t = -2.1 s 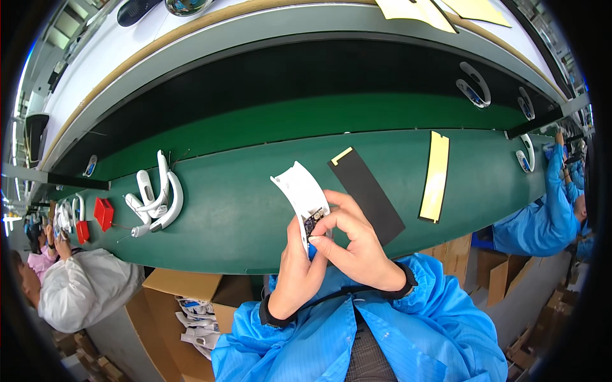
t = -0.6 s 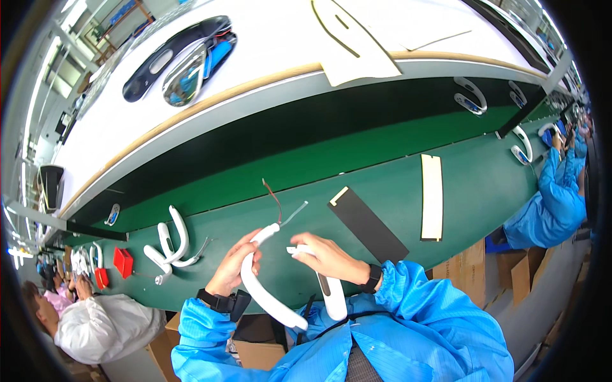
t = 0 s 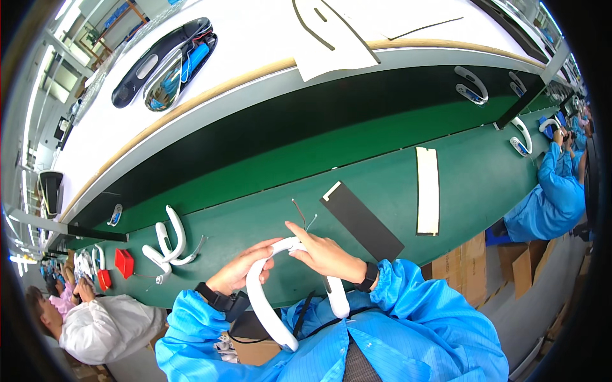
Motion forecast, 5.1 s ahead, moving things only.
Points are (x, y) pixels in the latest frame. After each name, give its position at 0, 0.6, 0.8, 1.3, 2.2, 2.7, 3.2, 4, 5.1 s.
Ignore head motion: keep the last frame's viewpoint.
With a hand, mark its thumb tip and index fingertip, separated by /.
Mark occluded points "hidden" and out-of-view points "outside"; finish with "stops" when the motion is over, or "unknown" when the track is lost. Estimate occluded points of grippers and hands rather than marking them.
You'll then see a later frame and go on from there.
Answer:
white shell with circuit board: (332, 284) (288, 262) (274, 260) (341, 195) (382, 104) stops
white curved arm with wires: (258, 301) (234, 296) (232, 293) (298, 153) (409, 89) stops
left hand: (270, 248)/(281, 241) (268, 256)/(279, 246) (278, 264)/(287, 252) (256, 236)/(266, 235) (325, 277)/(330, 272) (331, 284)/(333, 277) (333, 285)/(337, 279) unknown
right hand: (295, 255)/(291, 223) (294, 261)/(289, 235) (299, 264)/(295, 246) (351, 182)/(359, 176) (426, 238)/(426, 237) (431, 241)/(432, 236) (433, 236)/(435, 234) (406, 236)/(399, 221) (344, 243)/(343, 242)

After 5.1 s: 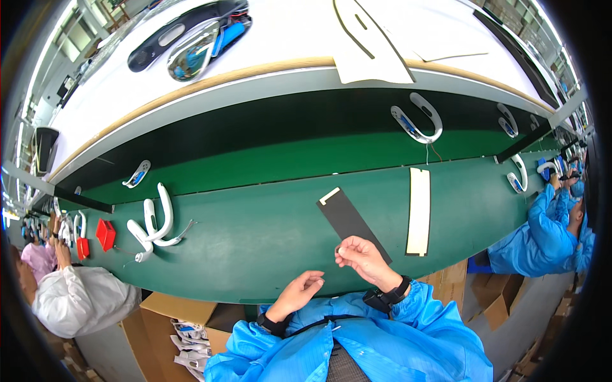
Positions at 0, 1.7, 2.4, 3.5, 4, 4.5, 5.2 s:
white shell with circuit board: hidden hidden (312, 213) (279, 255) (275, 258) (277, 260) (283, 252)
left hand: (320, 283)/(321, 275) (159, 159)/(166, 159) (250, 224)/(271, 205) (303, 274)/(285, 248) (301, 278)/(280, 251) (305, 281)/(281, 253) (296, 279)/(281, 248)
right hand: (343, 250)/(342, 249) (289, 271)/(294, 271) (314, 250)/(343, 205) (293, 283)/(297, 278) (286, 286)/(290, 282) (288, 288)/(292, 283) (285, 276)/(289, 236)

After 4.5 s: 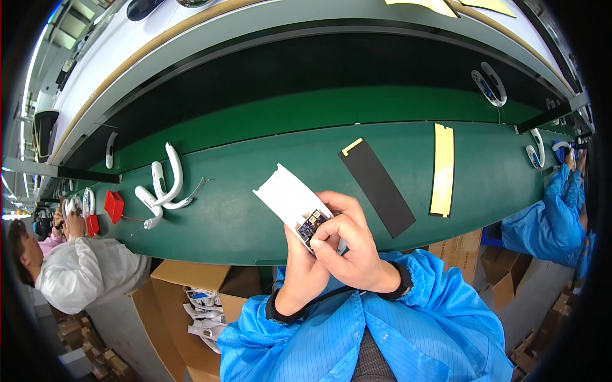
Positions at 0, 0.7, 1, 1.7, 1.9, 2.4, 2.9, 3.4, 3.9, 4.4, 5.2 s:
white shell with circuit board: (299, 212) (283, 207) (260, 216) (215, 208) (234, 224) (317, 263) (360, 258) (364, 221) (375, 82) stops
white curved arm with wires: (177, 172) (177, 172) (177, 172) (174, 169) (161, 177) (223, 273) (285, 268) (294, 183) (402, 87) (403, 59) (403, 59)
left hand: (332, 236)/(305, 203) (319, 235)/(303, 199) (307, 229)/(294, 198) (180, 186)/(170, 170) (165, 201)/(156, 195) (245, 205)/(245, 205) (311, 202)/(306, 200) (319, 187)/(315, 177) (262, 206)/(264, 203) (276, 197)/(276, 195) (241, 190)/(243, 188)
right hand: (314, 244)/(319, 238) (309, 230)/(312, 184) (301, 212)/(307, 179) (346, 203)/(346, 189) (321, 207)/(317, 191) (280, 231)/(277, 198) (315, 220)/(308, 200) (336, 191)/(343, 189) (387, 101)/(389, 105) (428, 218)/(429, 215) (437, 214)/(440, 214)

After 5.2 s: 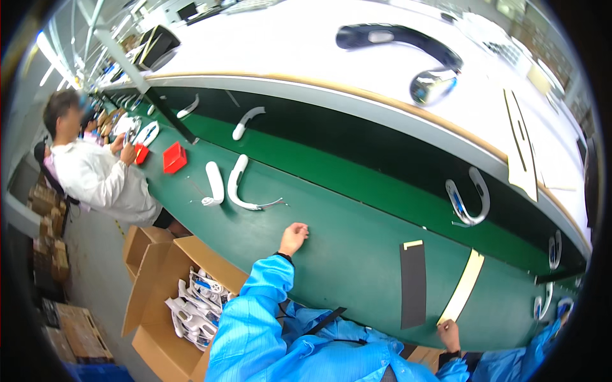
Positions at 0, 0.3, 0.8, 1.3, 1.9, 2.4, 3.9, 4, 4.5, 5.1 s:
white curved arm with wires: (233, 181) (238, 181) (245, 183) (255, 187) stops
white shell with circuit board: hidden hidden hidden hidden hidden (201, 273) (375, 274) (375, 273) (375, 273) (367, 260)
left hand: (307, 228)/(308, 227) (255, 206)/(247, 202) (263, 206)/(243, 205) (206, 273)/(205, 273) (216, 281)/(213, 288) (206, 269)/(199, 277) (381, 299)/(381, 262) (381, 298)/(381, 261) (384, 300)/(383, 263) (368, 278)/(374, 245)
right hand: (441, 328)/(444, 328) (429, 315)/(430, 316) (411, 301)/(414, 301) (401, 287)/(405, 285) (389, 299)/(392, 294) (383, 299)/(384, 297) (377, 302)/(381, 298) (377, 301)/(380, 297) (374, 299)/(380, 295) (361, 278)/(380, 246)

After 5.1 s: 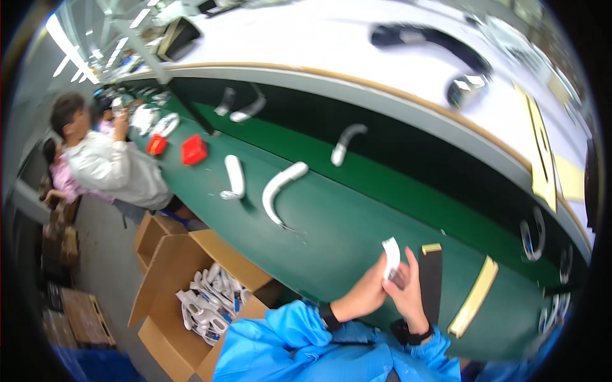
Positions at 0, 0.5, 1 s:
white curved arm with wires: (275, 184) (283, 187) (311, 191)
white shell with circuit board: (391, 265) (391, 278) (390, 293)
left hand: (391, 284)/(399, 250) (290, 201)/(274, 199) (326, 201)/(323, 195)
right hand: (384, 283)/(405, 251) (416, 269)/(419, 255) (405, 258)/(402, 247)

